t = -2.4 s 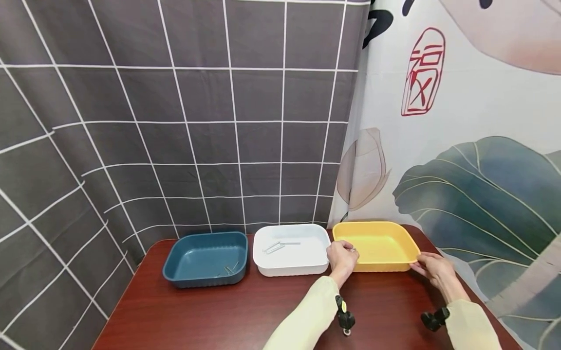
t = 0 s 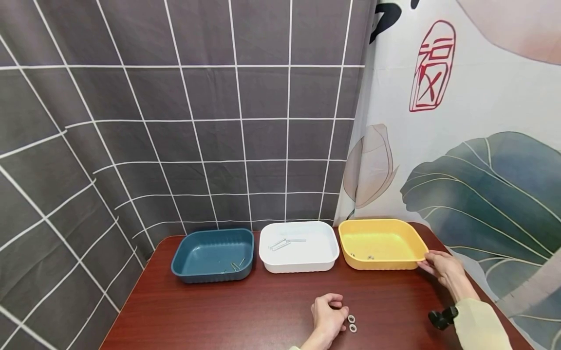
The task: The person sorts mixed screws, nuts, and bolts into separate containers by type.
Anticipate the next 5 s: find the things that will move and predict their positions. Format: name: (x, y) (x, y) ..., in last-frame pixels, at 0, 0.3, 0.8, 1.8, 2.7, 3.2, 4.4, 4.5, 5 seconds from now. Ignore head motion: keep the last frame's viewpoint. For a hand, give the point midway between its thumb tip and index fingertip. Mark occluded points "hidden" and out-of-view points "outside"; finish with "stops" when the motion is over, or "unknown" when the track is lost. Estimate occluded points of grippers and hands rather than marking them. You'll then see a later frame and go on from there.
left hand: (351, 306) (354, 309) (356, 311) (358, 316) (357, 315) (356, 285) (367, 247) stops

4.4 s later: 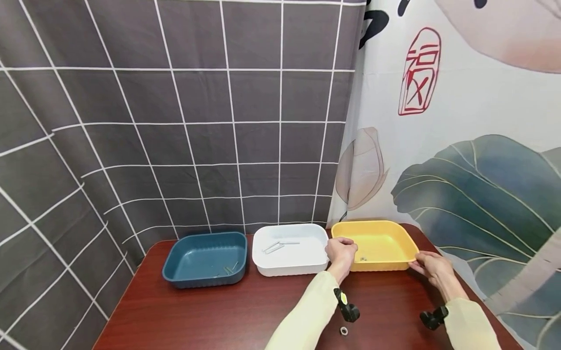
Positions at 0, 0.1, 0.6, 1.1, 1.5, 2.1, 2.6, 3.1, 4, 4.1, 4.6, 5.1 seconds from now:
silver ring-shaped nut: (344, 331) (344, 331) (344, 331) (344, 331) (344, 331) (344, 331) (344, 331) (344, 330) (351, 268) (354, 261) hidden hidden
left hand: (359, 248) (360, 248) (356, 250) (343, 280) (346, 309) (351, 325) (349, 331) (349, 333) (358, 272) (360, 266) (367, 254) (368, 252)

